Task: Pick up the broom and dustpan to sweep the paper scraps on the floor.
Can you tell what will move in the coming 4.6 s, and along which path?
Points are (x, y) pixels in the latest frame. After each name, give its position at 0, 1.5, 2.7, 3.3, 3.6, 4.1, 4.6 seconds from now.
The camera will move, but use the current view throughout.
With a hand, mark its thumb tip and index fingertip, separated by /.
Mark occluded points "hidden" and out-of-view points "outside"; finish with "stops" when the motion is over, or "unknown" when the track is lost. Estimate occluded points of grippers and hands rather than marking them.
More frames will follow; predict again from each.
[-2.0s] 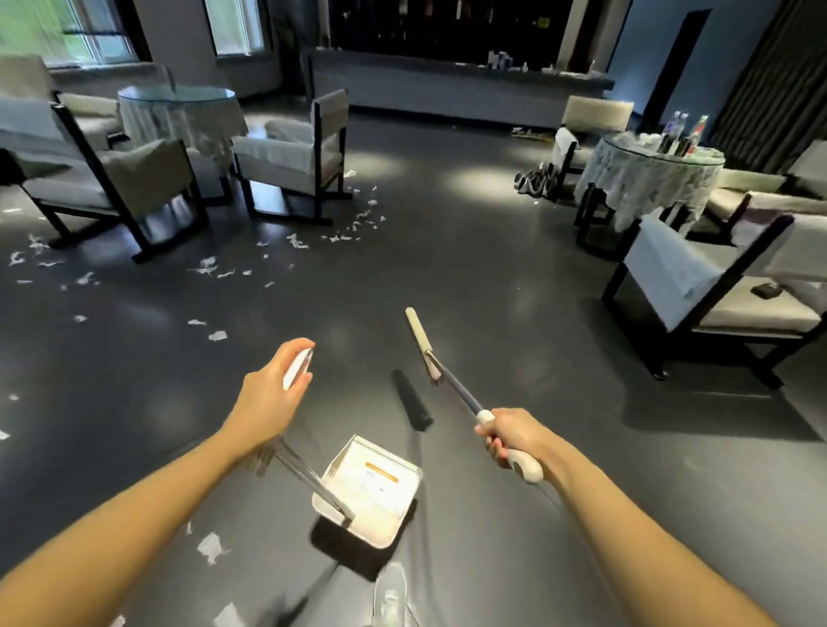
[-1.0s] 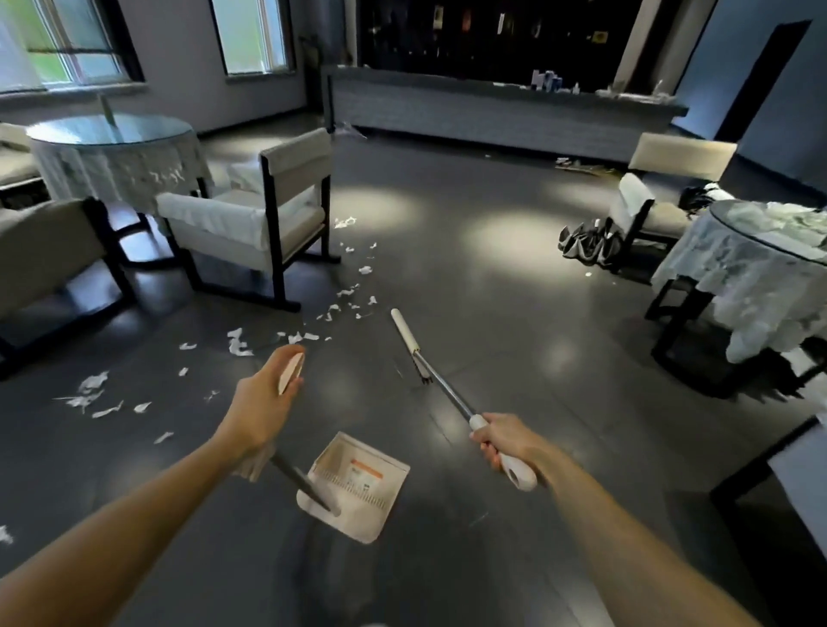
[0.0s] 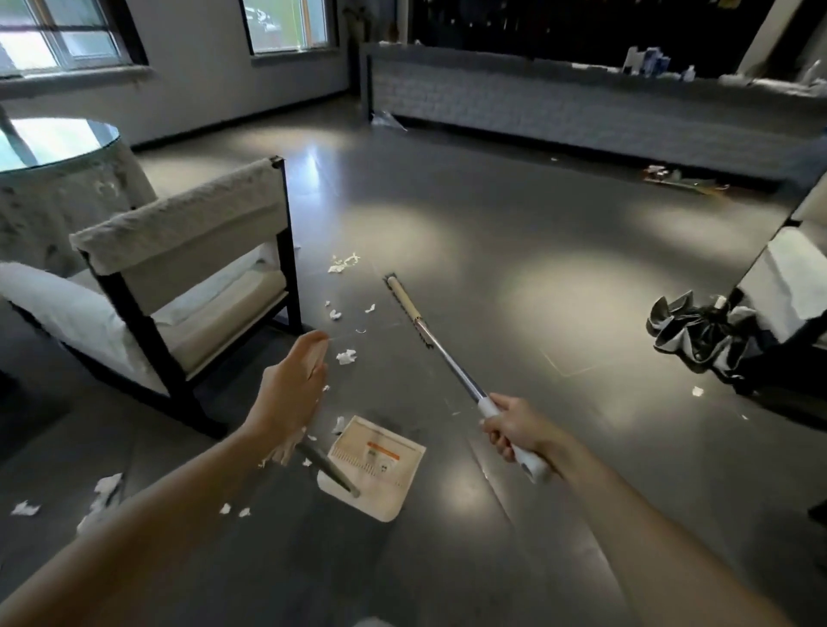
broom with metal pole and cream head: (434, 344) (368, 125) (247, 90) (199, 85) (180, 91) (154, 99) (136, 110)
beige long-handled dustpan: (368, 468) (379, 147) (267, 102) (220, 96) (207, 97) (186, 100) (173, 102)
left hand: (323, 363)/(326, 334) (350, 121)/(346, 117) (240, 88)/(235, 84) (199, 87)/(193, 85) (187, 91)/(181, 90) (175, 98)/(168, 97) (171, 101)/(165, 101)
right hand: (483, 429)/(483, 412) (394, 139)/(390, 138) (271, 95)/(267, 99) (220, 89)/(218, 89) (201, 94)/(198, 95) (171, 99)/(168, 100) (150, 108)/(150, 112)

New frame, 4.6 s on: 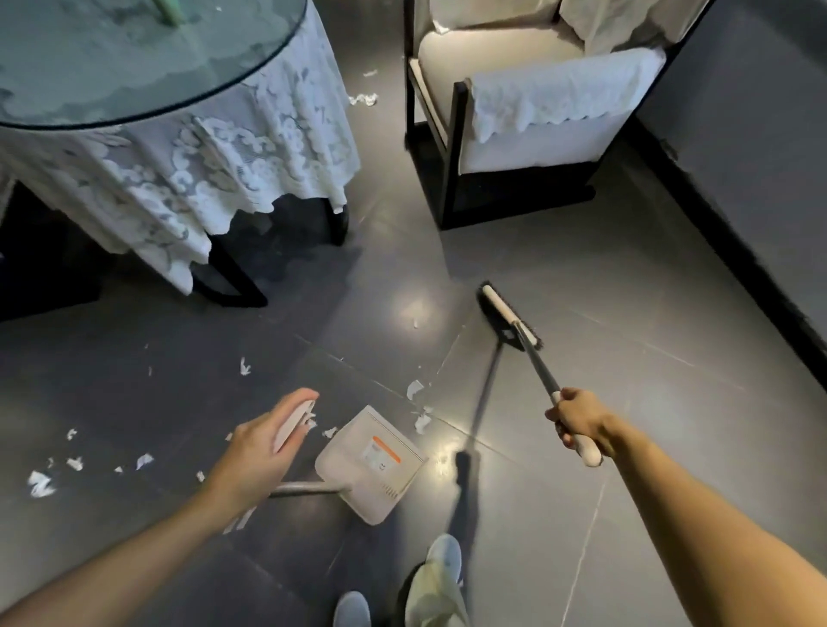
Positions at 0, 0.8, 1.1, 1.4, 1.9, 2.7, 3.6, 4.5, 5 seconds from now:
broom with metal pole and cream head: (530, 349) (454, 372) (442, 338) (425, 378) (360, 547) (358, 609) (338, 520) (204, 468) (201, 403)
beige long-handled dustpan: (367, 465) (341, 498) (351, 469) (349, 472) (313, 570) (310, 620) outside outside outside
left hand: (304, 426)/(317, 398) (297, 446)/(304, 412) (292, 421)/(301, 390) (295, 421)/(301, 389) (295, 466)/(307, 434) (258, 532)/(267, 493) (145, 602)/(157, 558) outside outside
right hand: (556, 415)/(550, 410) (502, 438)/(490, 434) (481, 388)/(476, 385) (491, 439)/(473, 420) outside/(418, 626) outside (385, 613)/(386, 591) (292, 531)/(279, 517) (267, 425)/(273, 425)

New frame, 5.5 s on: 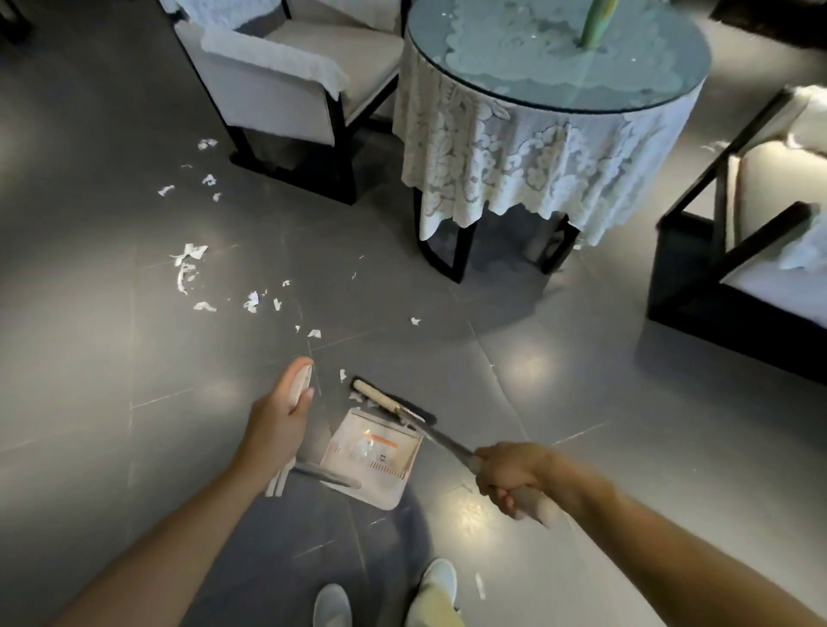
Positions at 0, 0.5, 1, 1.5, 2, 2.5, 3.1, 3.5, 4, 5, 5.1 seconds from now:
broom with metal pole and cream head: (421, 427) (400, 416) (472, 374) (390, 326) (242, 419) (128, 474) (104, 473) (187, 454) (397, 621) outside outside
beige long-handled dustpan: (368, 459) (318, 498) (260, 491) (236, 438) (126, 487) (83, 502) (73, 489) (90, 506) (208, 626) outside outside
left hand: (308, 388)/(310, 364) (253, 428)/(261, 402) (148, 445)/(160, 423) (146, 402)/(159, 377) (73, 443)/(97, 413) (64, 430)/(88, 403) (53, 398)/(77, 375) (75, 426)/(102, 405) (223, 525)/(256, 506) (209, 592)/(246, 583) (206, 605)/(242, 597)
right hand: (485, 485)/(472, 481) (473, 492)/(465, 487) (503, 446)/(499, 449) (419, 369)/(415, 376) (270, 503)/(281, 490) (161, 577)/(187, 545) (98, 567)/(107, 560) (175, 560)/(182, 543) outside outside outside

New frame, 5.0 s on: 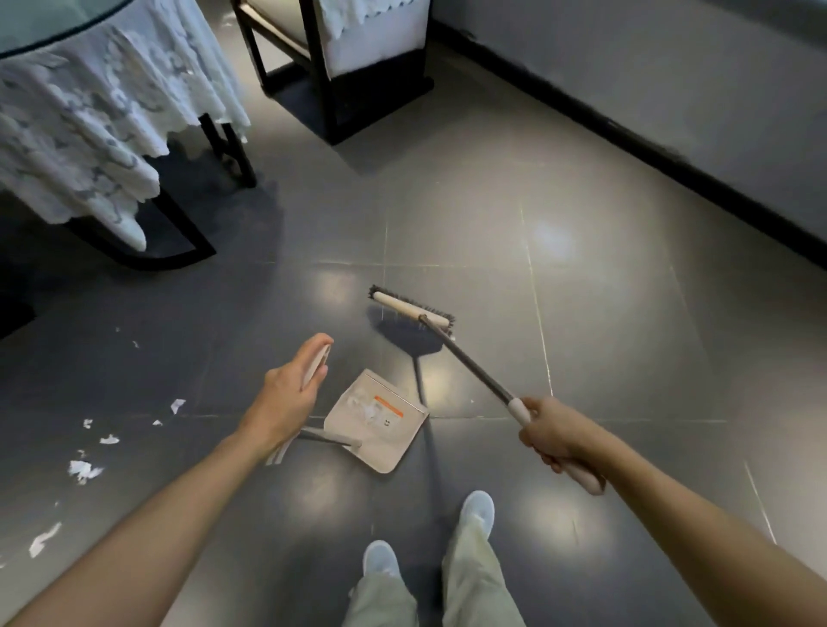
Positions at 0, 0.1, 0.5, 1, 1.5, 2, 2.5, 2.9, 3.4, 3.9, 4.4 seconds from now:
broom with metal pole and cream head: (448, 343) (464, 336) (466, 377) (454, 457) (501, 509) (285, 598) outside outside outside outside outside
beige long-handled dustpan: (373, 421) (376, 427) (382, 432) (388, 483) (396, 572) outside outside outside outside outside outside
left hand: (323, 365)/(330, 341) (331, 372)/(338, 348) (332, 363)/(339, 340) (339, 406)/(349, 380) (325, 480)/(331, 448) (154, 587)/(157, 546) outside outside outside outside outside
right hand: (531, 433)/(516, 423) (535, 423)/(523, 412) (511, 473)/(507, 460) (558, 590)/(528, 549) (551, 624)/(534, 601) outside outside outside/(13, 541) outside outside (24, 340)/outside

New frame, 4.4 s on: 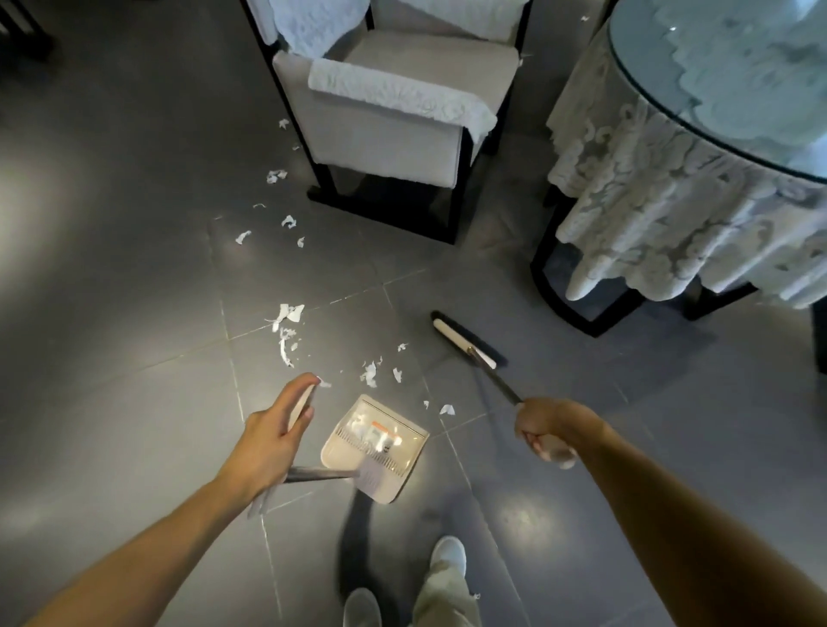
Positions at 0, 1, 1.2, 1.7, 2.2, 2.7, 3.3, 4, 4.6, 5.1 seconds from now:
broom with metal pole and cream head: (483, 366) (390, 464) (366, 477) (353, 370) (301, 447) (252, 472) (205, 503) (204, 299) (168, 280) (123, 201)
beige long-handled dustpan: (372, 450) (342, 504) (340, 506) (274, 523) (268, 497) (228, 550) (159, 563) (145, 413) (121, 330) (129, 264)
left hand: (313, 403)/(325, 379) (312, 421)/(321, 394) (298, 424)/(305, 397) (197, 482)/(202, 450) (208, 440)/(212, 409) (136, 489)/(138, 458) (49, 517)/(50, 487) (28, 389)/(25, 365) (63, 292)/(70, 270) (64, 242)/(67, 222)
right hand: (522, 433)/(521, 423) (431, 551)/(415, 556) (420, 531)/(424, 546) (411, 432)/(409, 437) (363, 506)/(357, 505) (331, 546)/(327, 532) (253, 561)/(257, 568) (276, 339)/(264, 340) (227, 314)/(218, 316) (201, 225)/(185, 222)

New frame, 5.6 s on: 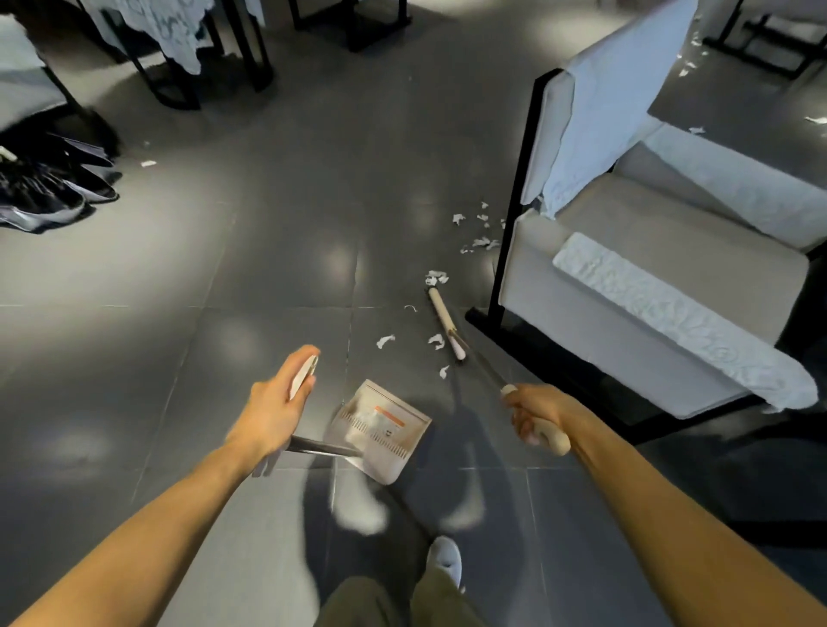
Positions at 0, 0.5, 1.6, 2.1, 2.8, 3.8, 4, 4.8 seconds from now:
broom with metal pole and cream head: (465, 349) (417, 333) (357, 253) (337, 221) (419, 154) (463, 90) (474, 104) (427, 57)
beige long-handled dustpan: (375, 433) (357, 360) (273, 287) (317, 260) (351, 172) (399, 110) (407, 102) (391, 81)
left hand: (310, 375)/(319, 351) (330, 297)/(342, 279) (253, 250)/(257, 223) (287, 211)/(292, 194) (347, 135)/(356, 123) (392, 85)/(401, 66) (404, 80)/(414, 64) (390, 50)/(399, 47)
right hand: (505, 405)/(497, 405) (443, 395)/(439, 400) (382, 295)/(376, 295) (384, 249)/(383, 259) (432, 190)/(426, 189) (466, 123)/(463, 123) (472, 134)/(468, 139) (434, 81)/(433, 81)

